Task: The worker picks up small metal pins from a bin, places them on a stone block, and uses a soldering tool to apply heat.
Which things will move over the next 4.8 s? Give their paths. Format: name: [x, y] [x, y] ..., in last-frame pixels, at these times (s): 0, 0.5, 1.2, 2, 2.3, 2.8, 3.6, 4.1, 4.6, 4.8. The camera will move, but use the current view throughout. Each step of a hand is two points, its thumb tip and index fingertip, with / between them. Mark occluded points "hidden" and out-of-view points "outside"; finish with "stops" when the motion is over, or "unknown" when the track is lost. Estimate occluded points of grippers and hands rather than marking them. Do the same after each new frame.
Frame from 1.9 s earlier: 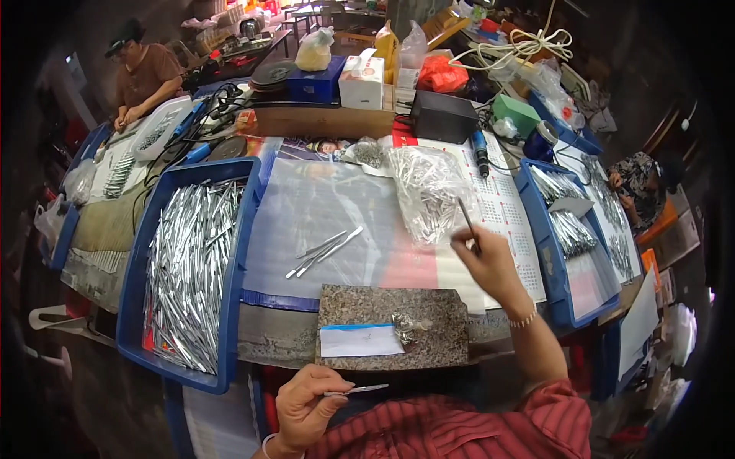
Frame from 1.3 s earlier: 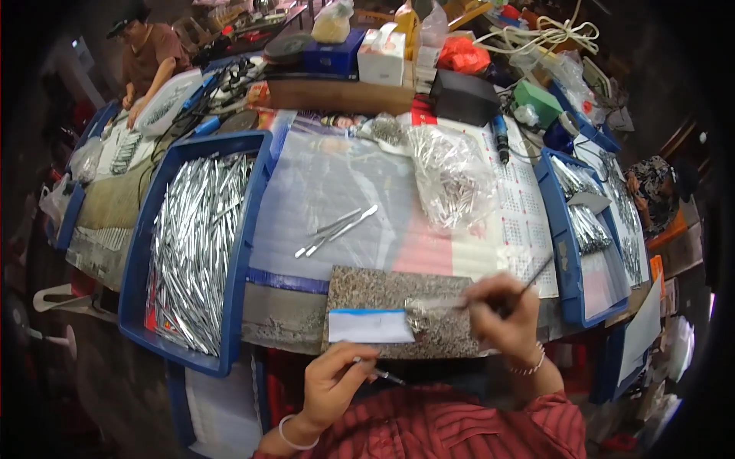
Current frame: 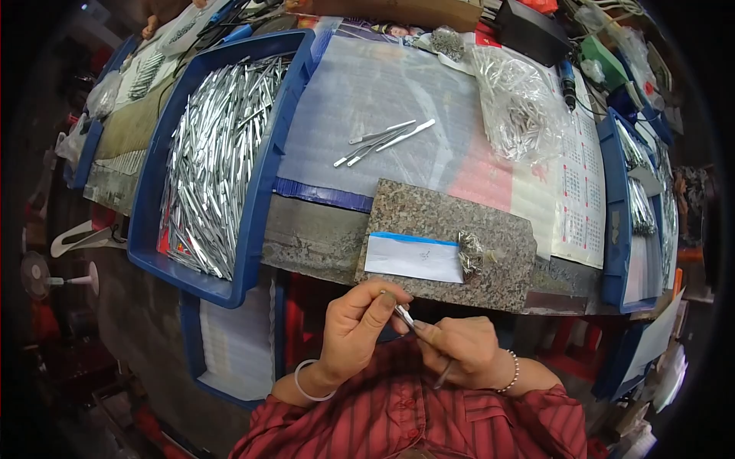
black-handled screwdriver: [450, 365] [455, 348] [430, 294] [493, 323] [460, 272] [476, 319] [538, 316] [516, 304] [426, 323] [435, 319]
slim metal handle: [403, 314] [382, 299] [353, 263] [415, 262] [406, 262] [396, 256] [404, 259] [358, 337] [212, 290] [211, 290]
left hand: [390, 300]/[404, 296] [355, 304]/[361, 308] [337, 275]/[341, 276] [383, 281]/[391, 257] [383, 278]/[390, 260] [366, 269]/[364, 265] [366, 268]/[364, 261] [319, 341]/[313, 335] [214, 294]/[212, 295] [212, 294]/[210, 294]
right hand: [425, 340]/[416, 326] [433, 332]/[427, 296] [391, 281]/[386, 256] [454, 327]/[445, 292] [421, 277]/[423, 260] [399, 293]/[407, 265] [464, 279]/[460, 253] [491, 302]/[469, 303] [406, 330]/[402, 326] [414, 328]/[411, 323]

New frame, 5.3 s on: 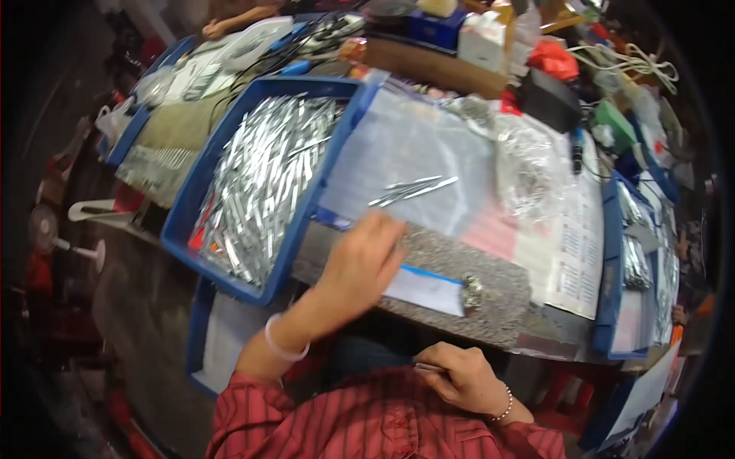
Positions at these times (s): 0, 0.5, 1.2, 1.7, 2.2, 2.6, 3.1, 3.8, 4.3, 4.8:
black-handled screwdriver: [436, 369] [548, 300] [546, 194] [536, 332] [521, 333] [494, 352] [471, 389] [451, 382] [437, 385] [419, 381]
slim metal handle: [413, 181] [401, 169] [391, 322] [454, 337] [432, 359] [423, 350] [419, 341] [411, 334] [401, 329] [398, 338]
thin metal insert: hidden hidden hidden hidden [492, 335] [438, 337] [424, 338] [415, 336] hidden hidden
left hand: [395, 248]/[398, 231] [395, 177]/[387, 176] [381, 338]/[371, 330] [438, 337]/[445, 328] [429, 343]/[437, 334] [406, 320]/[428, 317] [401, 320]/[425, 314] [397, 318]/[414, 320] [392, 320]/[406, 319] [385, 341]/[389, 343]
right hand: [424, 373]/[421, 363] [529, 304]/[531, 301] [548, 218]/[548, 215] [493, 341]/[491, 332] [462, 353]/[460, 334] [444, 357]/[449, 341] [443, 356]/[439, 341] [431, 362]/[421, 344] [425, 355]/[419, 336] [420, 348]/[416, 343]

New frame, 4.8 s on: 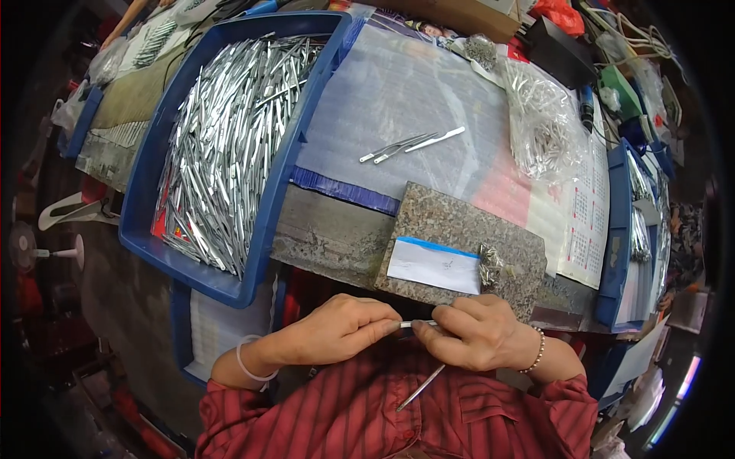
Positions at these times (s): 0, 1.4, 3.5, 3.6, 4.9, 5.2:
black-handled screwdriver: [436, 374] [558, 320] [462, 332] [451, 334] [513, 338] [574, 315]
slim metal handle: [408, 325] [426, 283] [208, 312] [204, 307] hidden hidden
slim metal handle: [387, 149] [387, 149] [387, 149] [387, 149] [396, 142] [440, 249]
left hand: [394, 330]/[397, 328] [397, 291]/[403, 275] [214, 324]/[210, 324] [207, 315]/[204, 316] [379, 146]/[370, 144] [431, 253]/[428, 247]
right hand: [435, 334]/[431, 331] [582, 327]/[524, 286] [438, 345]/[422, 343] [429, 346]/[413, 344] [494, 346]/[492, 337] [528, 326]/[530, 304]

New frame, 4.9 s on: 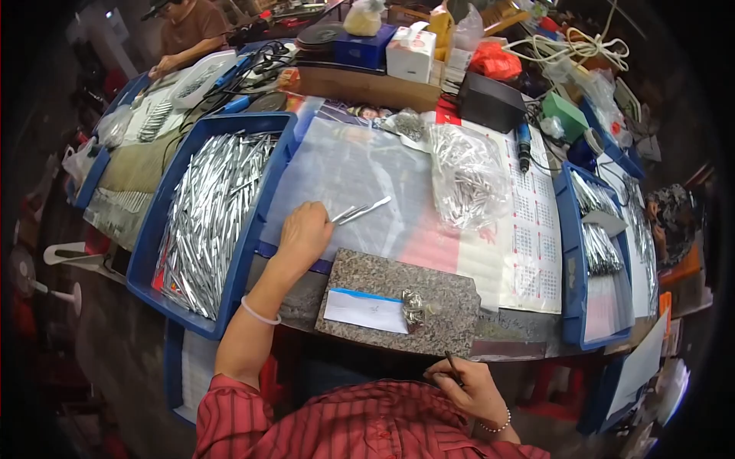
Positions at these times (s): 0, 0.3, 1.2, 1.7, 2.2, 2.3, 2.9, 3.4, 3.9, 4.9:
black-handled screwdriver: [455, 369] [506, 338] [458, 176] [485, 324] [434, 371] [427, 375] [397, 392] [398, 393] [385, 377] [459, 344]
slim metal handle: [339, 217] [359, 293] [335, 359] [381, 346] [364, 349] [364, 347] [353, 347] [347, 344] [336, 342] [350, 319]
thin metal insert: hidden hidden hidden [399, 337] [378, 344] [373, 345] [360, 350] hidden hidden hidden
left hand: [327, 222]/[319, 221] [353, 298]/[351, 294] [336, 365]/[330, 354] [368, 339]/[375, 328] [339, 330]/[362, 327] [340, 329]/[362, 326] [338, 333]/[356, 334] [332, 336]/[349, 334] [323, 346]/[330, 350] [336, 324]/[340, 311]
right hand: [436, 378]/[434, 371] [457, 354]/[455, 335] [468, 186]/[467, 182] [428, 337]/[437, 327] [400, 359]/[395, 350] [396, 361]/[388, 351] [379, 376]/[370, 356] [376, 372]/[365, 354] [372, 361]/[368, 335] [464, 345]/[432, 320]

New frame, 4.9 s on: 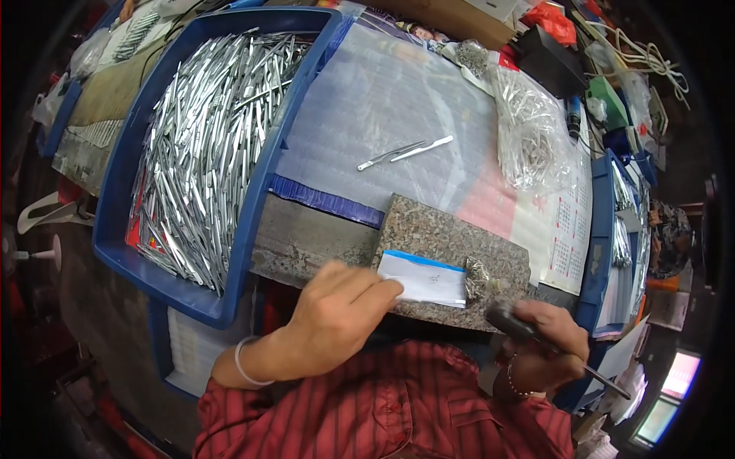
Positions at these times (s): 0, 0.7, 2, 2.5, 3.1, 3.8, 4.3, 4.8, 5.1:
black-handled screwdriver: [554, 348] [510, 377] [472, 325] [409, 338] [376, 333] [364, 368] [439, 315] [522, 237] [516, 128]
slim metal handle: [416, 299] [415, 283] [379, 351] [348, 354] [203, 306] hidden hidden hidden hidden
slim metal handle: [389, 154] [389, 154] [389, 154] [389, 154] [389, 154] [389, 154] [376, 147] [361, 173] [364, 354]
left hand: [386, 298]/[397, 283] [371, 290]/[374, 281] [338, 358]/[337, 357] [325, 362]/[327, 354] [204, 314]/[206, 311] [246, 330]/[243, 326] [370, 154]/[362, 145] [318, 198]/[316, 198] [334, 345]/[324, 337]
right hand: [561, 350]/[521, 312] [409, 327]/[418, 299] [436, 336]/[427, 327] [376, 348]/[371, 341] [357, 347]/[351, 335] [368, 377]/[357, 364] outside [512, 238]/[507, 224] [525, 149]/[525, 141]

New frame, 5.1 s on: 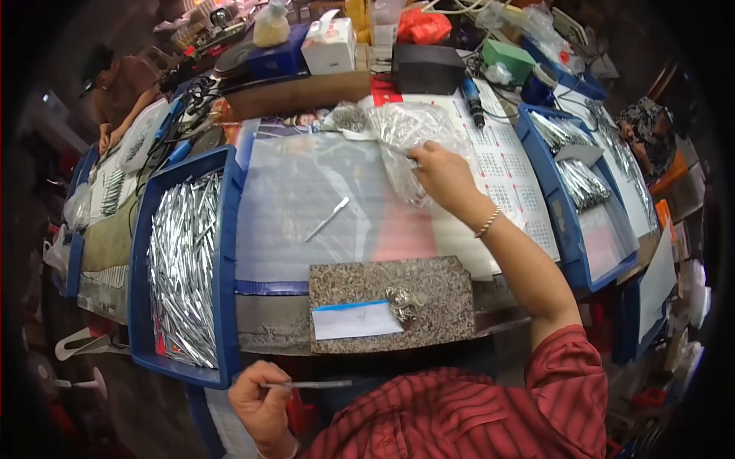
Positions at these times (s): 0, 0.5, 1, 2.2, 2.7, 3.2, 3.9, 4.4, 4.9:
black-handled screwdriver: [404, 155] [481, 282] [433, 369] [400, 404] [378, 400] [387, 362] [422, 330] [396, 361] [414, 337]
slim metal handle: [308, 384] [366, 367] [369, 369] [353, 364] [348, 371] [330, 336] [351, 323] [340, 328] [346, 327]
thin metal insert: hidden [406, 321] [373, 356] [355, 365] hidden hidden hidden hidden hidden
left hand: [285, 381]/[280, 378] [340, 352]/[353, 351] [335, 353]/[354, 343] [331, 353]/[346, 347] [335, 373]/[344, 374] [306, 344]/[312, 343] [334, 337]/[335, 322] [320, 340]/[318, 330] [319, 336]/[317, 330]
right hand: [421, 167]/[418, 160] [429, 315]/[430, 305] [399, 366]/[389, 357] [382, 383]/[364, 370] [377, 379]/[364, 358] [355, 361]/[340, 336] [423, 335]/[401, 318] [343, 361]/[339, 336] [406, 339]/[389, 313]

